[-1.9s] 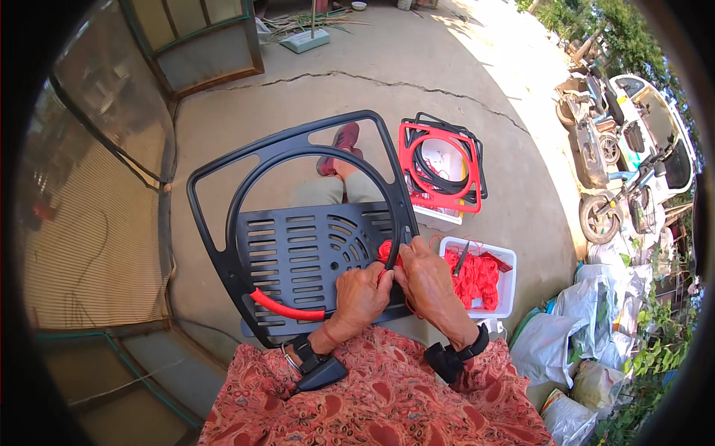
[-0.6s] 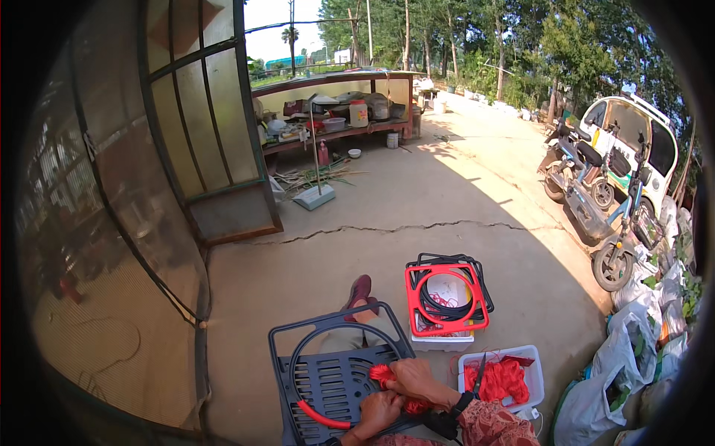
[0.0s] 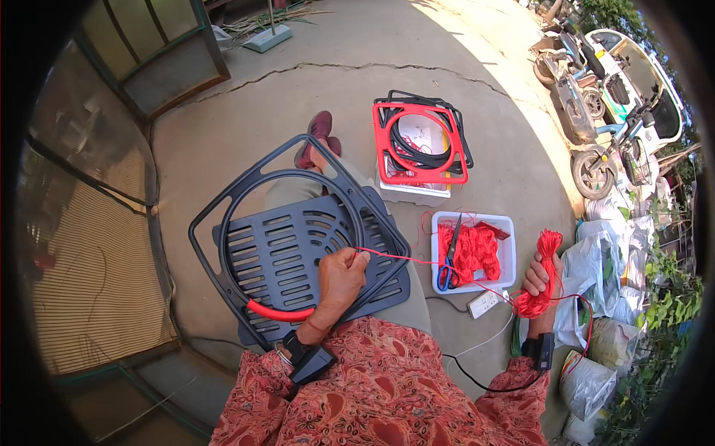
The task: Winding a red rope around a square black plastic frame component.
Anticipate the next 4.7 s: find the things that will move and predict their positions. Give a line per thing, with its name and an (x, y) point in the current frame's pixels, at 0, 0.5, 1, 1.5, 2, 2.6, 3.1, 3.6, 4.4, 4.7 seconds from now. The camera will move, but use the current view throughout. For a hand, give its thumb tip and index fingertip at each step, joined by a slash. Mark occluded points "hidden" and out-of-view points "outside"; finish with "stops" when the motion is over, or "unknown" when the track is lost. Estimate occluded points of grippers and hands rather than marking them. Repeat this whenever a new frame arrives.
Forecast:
bundle of red rope: (541, 277) (525, 296) (401, 256) (369, 248) (357, 244) (392, 241) (534, 323) (513, 311) (401, 243) (390, 246)
left hand: (367, 255)/(360, 271) (371, 259)/(373, 266) (374, 264)/(367, 271) (374, 265)/(368, 270) (374, 265)/(369, 269) (373, 264)/(368, 269) (368, 261)/(367, 268) (371, 261)/(369, 256) (371, 260)/(369, 263) (370, 261)/(368, 262)
right hand: (555, 253)/(543, 258) (534, 278)/(525, 283) (408, 271)/(407, 244) (385, 259)/(377, 224) (361, 247)/(364, 234) (411, 205)/(393, 204) (555, 298)/(546, 315) (522, 283)/(516, 291) (398, 249)/(403, 233) (391, 252)/(398, 236)

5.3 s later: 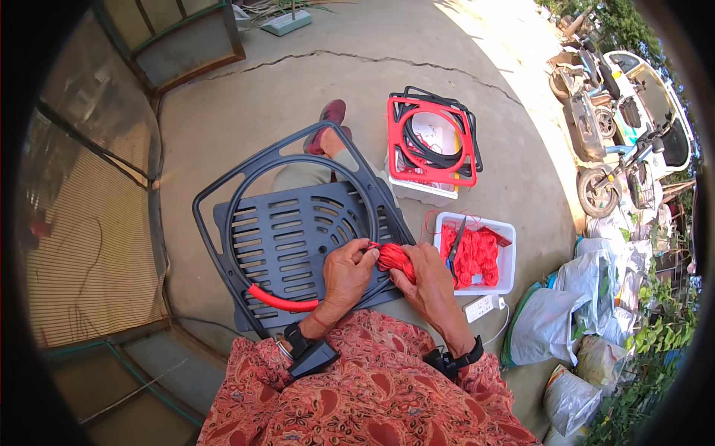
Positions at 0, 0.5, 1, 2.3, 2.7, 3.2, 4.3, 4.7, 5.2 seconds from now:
bundle of red rope: (398, 260) (398, 262) (412, 251) (396, 244) (378, 231) (390, 237) (373, 223) (363, 216) (359, 216)
right hand: (400, 272)/(406, 249) (403, 276)/(406, 250) (409, 267)/(417, 240) (399, 260)/(404, 234) (389, 249)/(387, 225) (402, 257)/(405, 234) (384, 229)/(387, 208) (369, 235)/(369, 216) (361, 226)/(363, 205)

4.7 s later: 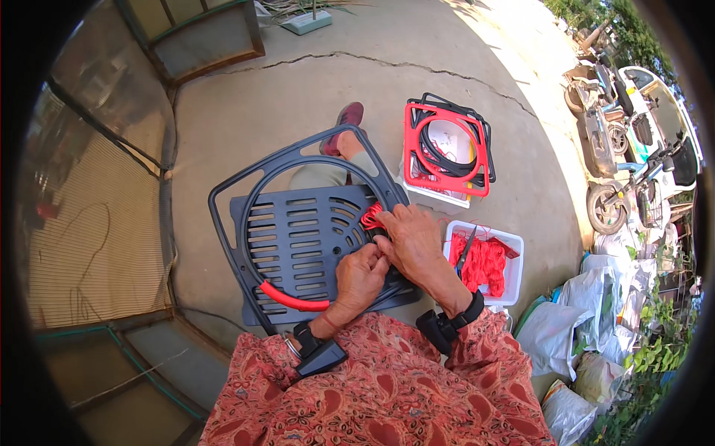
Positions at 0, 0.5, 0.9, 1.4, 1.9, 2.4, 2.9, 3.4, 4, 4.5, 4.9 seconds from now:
bundle of red rope: (378, 220) (373, 219) (404, 265) (336, 227) (348, 210) (541, 312) (481, 293) (423, 269) (430, 275) (435, 278) (436, 277)
right hand: (383, 238)/(383, 220) (374, 229)/(377, 208) (370, 219)/(374, 215) (336, 227)/(333, 203) (344, 192)/(338, 192) (559, 281)/(548, 289) (485, 275)/(484, 273) (402, 273)/(411, 257) (415, 277)/(416, 269) (419, 272)/(423, 272) (423, 271)/(426, 272)

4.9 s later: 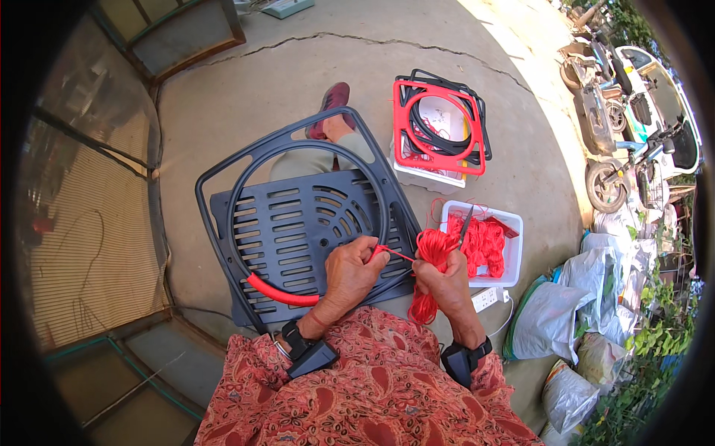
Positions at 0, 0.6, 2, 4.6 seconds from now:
right hand: (416, 262)/(420, 262) (413, 264)/(417, 263) (422, 256)/(426, 250) (419, 254)/(423, 248)

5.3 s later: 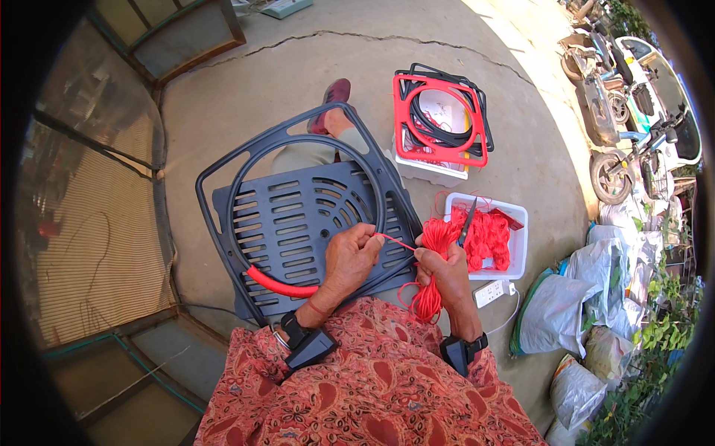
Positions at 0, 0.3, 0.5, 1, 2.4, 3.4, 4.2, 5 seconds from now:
bundle of red rope: (432, 265) (445, 283) (442, 287) (452, 281) (419, 268) (405, 250) (399, 242) (396, 241)
left hand: (380, 237)/(379, 237) (381, 238)/(380, 239) (379, 232)/(384, 234) (382, 233)/(385, 240) (384, 233)/(377, 253) stops
right hand: (420, 250)/(423, 244) (432, 270)/(432, 268) (432, 273)/(432, 274) (442, 268)/(443, 267) (409, 270)/(419, 238) (402, 259)/(409, 225) (397, 252)/(404, 224) (395, 255)/(401, 224)

